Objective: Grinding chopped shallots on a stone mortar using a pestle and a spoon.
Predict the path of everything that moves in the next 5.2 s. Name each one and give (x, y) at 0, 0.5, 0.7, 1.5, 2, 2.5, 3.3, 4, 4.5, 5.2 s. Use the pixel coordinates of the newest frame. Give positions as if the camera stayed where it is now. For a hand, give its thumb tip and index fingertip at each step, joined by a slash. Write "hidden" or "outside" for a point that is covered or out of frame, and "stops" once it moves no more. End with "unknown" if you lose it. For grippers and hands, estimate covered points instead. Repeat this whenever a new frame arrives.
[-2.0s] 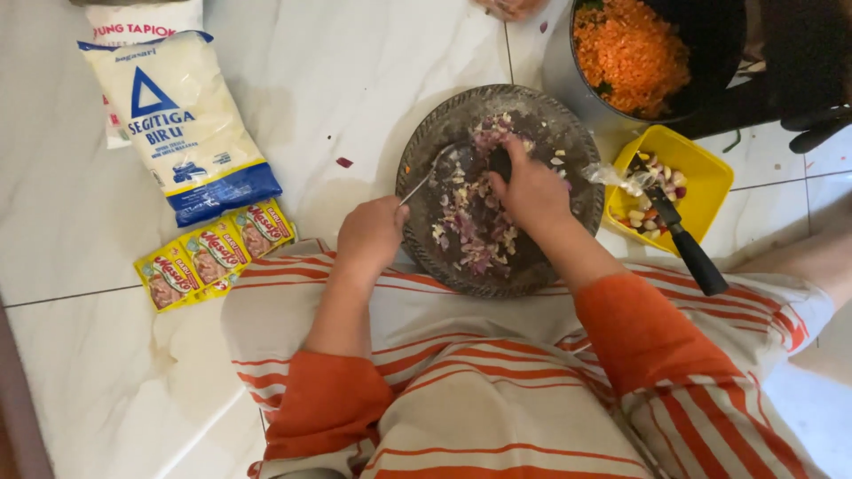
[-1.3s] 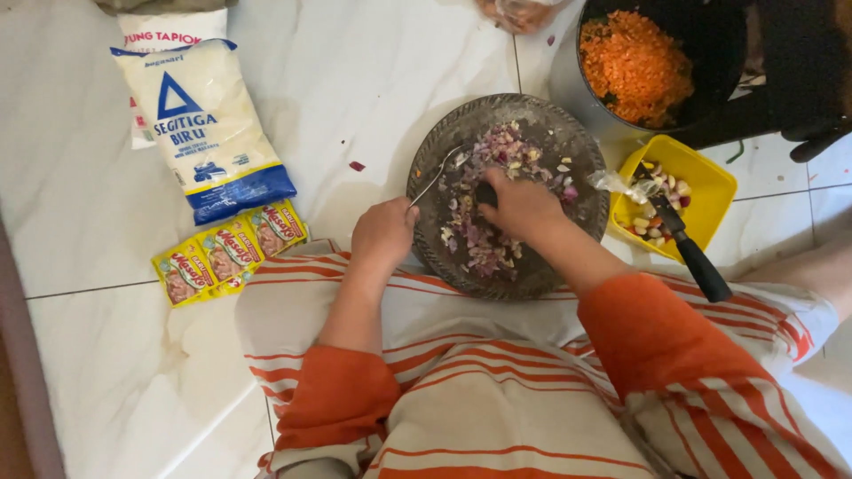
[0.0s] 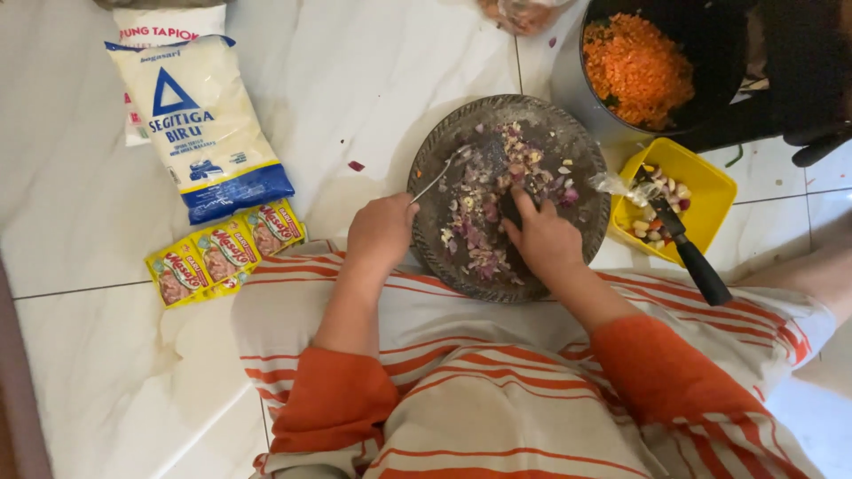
dark stone pestle: (511, 208) (484, 216) (478, 174) (485, 173) (501, 175) (518, 192) (474, 158) (469, 172) (478, 160) (445, 207)
metal spoon: (437, 180) (435, 165) (431, 163) (426, 165) (429, 167) (431, 166) (428, 164) (429, 153) stops
left hand: (410, 201)/(407, 218) (407, 194)/(404, 213) (406, 192)/(405, 209) (403, 193)/(400, 207) (405, 192)/(402, 208) (405, 192)/(402, 207) (401, 190)/(398, 207) (407, 184)/(401, 200) stops
right hand: (509, 226)/(519, 191) (479, 240)/(479, 208) (475, 190)/(483, 166) (483, 186)/(487, 163) (499, 191)/(509, 165) (518, 213)/(522, 183) (473, 170)/(479, 144) (461, 182)/(470, 160) (470, 170)/(482, 148) (437, 222)/(446, 198)

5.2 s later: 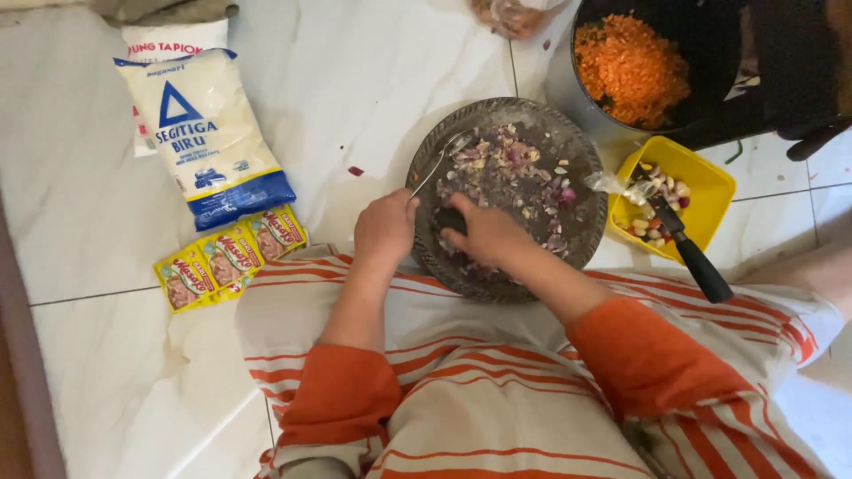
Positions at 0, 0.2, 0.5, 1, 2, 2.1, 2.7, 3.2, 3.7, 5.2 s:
dark stone pestle: (453, 221) (470, 238) (485, 206) (501, 203) (491, 241) (489, 237) (503, 255) (523, 213) (490, 184) (476, 166)
metal spoon: (435, 168) (433, 171) (432, 172) (436, 174) (435, 175) (437, 173) (436, 169) (452, 215) (431, 167) (431, 176)
left hand: (412, 197)/(408, 213) (412, 200)/(407, 218) (409, 200)/(406, 216) (414, 201)/(410, 216) (413, 203)/(409, 217) (414, 203)/(409, 217) (411, 200)/(410, 216) (427, 231)/(424, 241) (407, 203)/(405, 220) (408, 205)/(407, 223)
right hand: (445, 236)/(453, 212) (474, 252)/(476, 226) (489, 220)/(488, 195) (501, 222)/(503, 195) (492, 257)/(499, 234) (489, 252)/(498, 229) (506, 271)/(512, 246) (517, 222)/(524, 205) (480, 194)/(484, 175) (474, 175)/(483, 157)

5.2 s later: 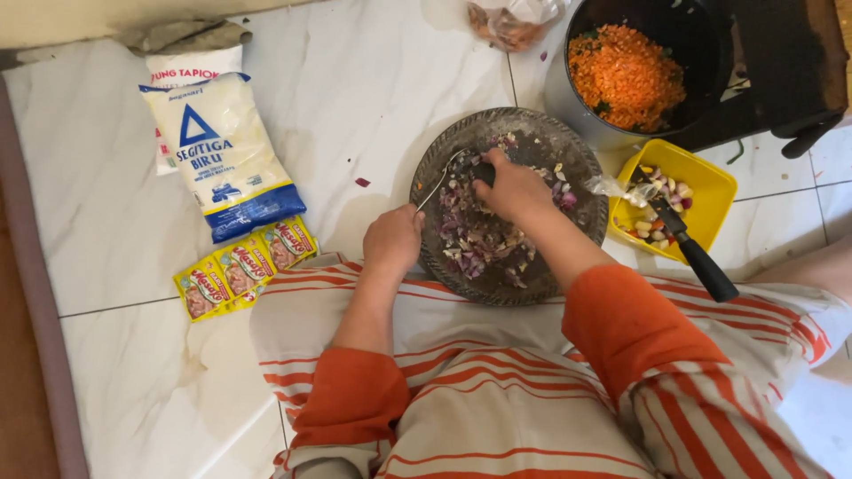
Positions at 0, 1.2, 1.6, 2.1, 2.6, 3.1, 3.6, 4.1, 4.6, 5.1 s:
dark stone pestle: (483, 173) (501, 176) (519, 243) (497, 201) (499, 261) (483, 226) (473, 180) (482, 183) (490, 182) (508, 192)
right hand: (482, 181)/(490, 163) (499, 190)/(507, 164) (518, 258)/(525, 227) (498, 216)/(504, 195) (502, 280)/(498, 246) (485, 240)/(487, 215) (463, 190)/(473, 173) (479, 197)/(488, 174) (488, 196)/(495, 172) (504, 208)/(513, 185)

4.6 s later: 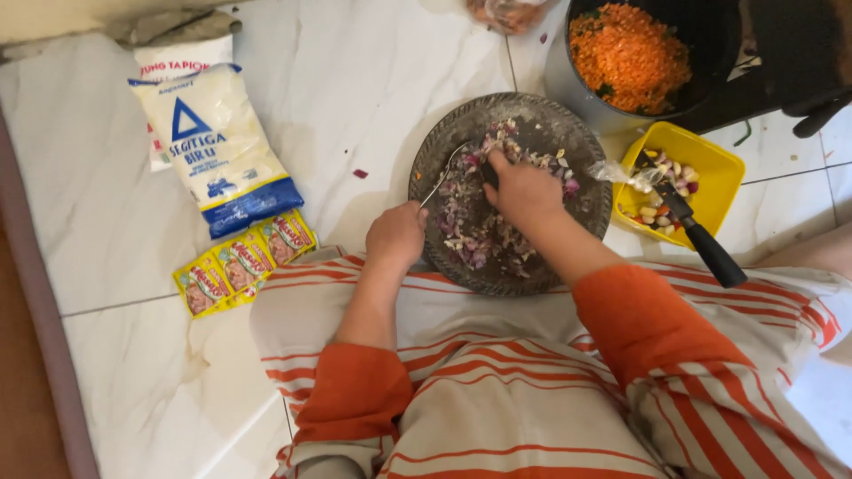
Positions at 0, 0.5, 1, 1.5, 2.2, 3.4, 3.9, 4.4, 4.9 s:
dark stone pestle: (491, 174) (510, 184) (504, 212) (582, 199) (542, 155) (490, 230) (483, 225) (542, 145) (505, 185)
right hand: (490, 189)/(497, 164) (506, 200)/(515, 177) (501, 230)/(508, 199) (587, 173)/(591, 175) (531, 137)/(533, 135) (491, 258)/(485, 218) (484, 244)/(480, 209) (526, 160)/(548, 132) (504, 212)/(508, 175)

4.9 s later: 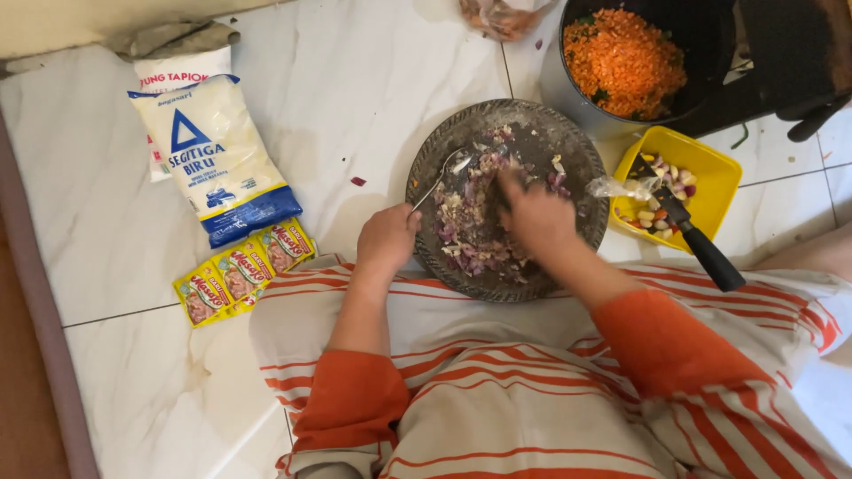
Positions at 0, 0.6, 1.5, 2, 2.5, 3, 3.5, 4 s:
dark stone pestle: (506, 189) (489, 180) (487, 225) (461, 205) (468, 220) (470, 254) (484, 210) (474, 193)
right hand: (505, 216)/(508, 179) (492, 204)/(492, 164) (490, 246)/(491, 210) (460, 226)/(463, 188) (468, 239)/(469, 201) (477, 271)/(465, 231) (478, 227)/(476, 197) (468, 208)/(469, 178)

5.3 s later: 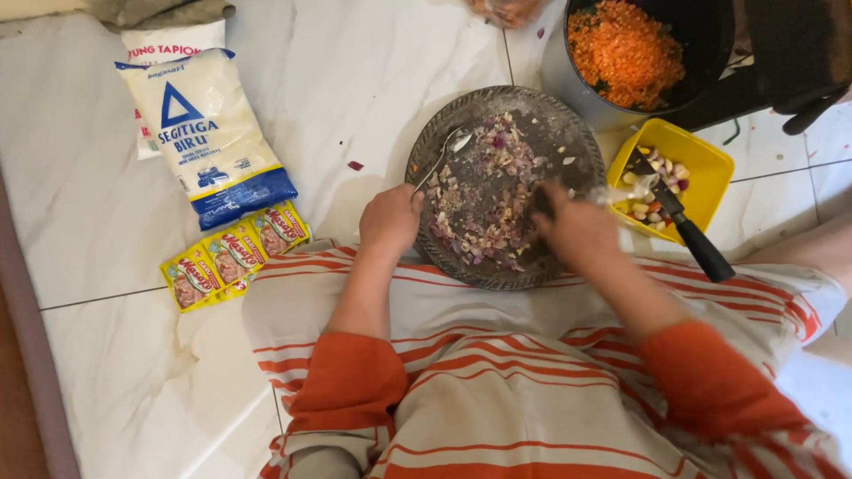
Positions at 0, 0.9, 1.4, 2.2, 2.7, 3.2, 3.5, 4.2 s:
dark stone pestle: (543, 204) (491, 209) (495, 240) (488, 186) (492, 221) (493, 198) (494, 184) (475, 150)
metal spoon: (439, 161) (439, 163) (445, 154) (427, 174) (422, 176) (424, 171) (425, 167) (433, 152)
left hand: (415, 192)/(413, 210) (414, 195)/(411, 210) (421, 191)/(412, 200) (421, 186)/(411, 193) (421, 186)/(413, 188) (421, 179)/(417, 174) (422, 180)/(414, 189) (421, 181)/(414, 191)
right hand: (540, 220)/(548, 192) (484, 226)/(496, 193) (498, 259)/(488, 222) (487, 199)/(492, 169) (494, 232)/(493, 192) unknown

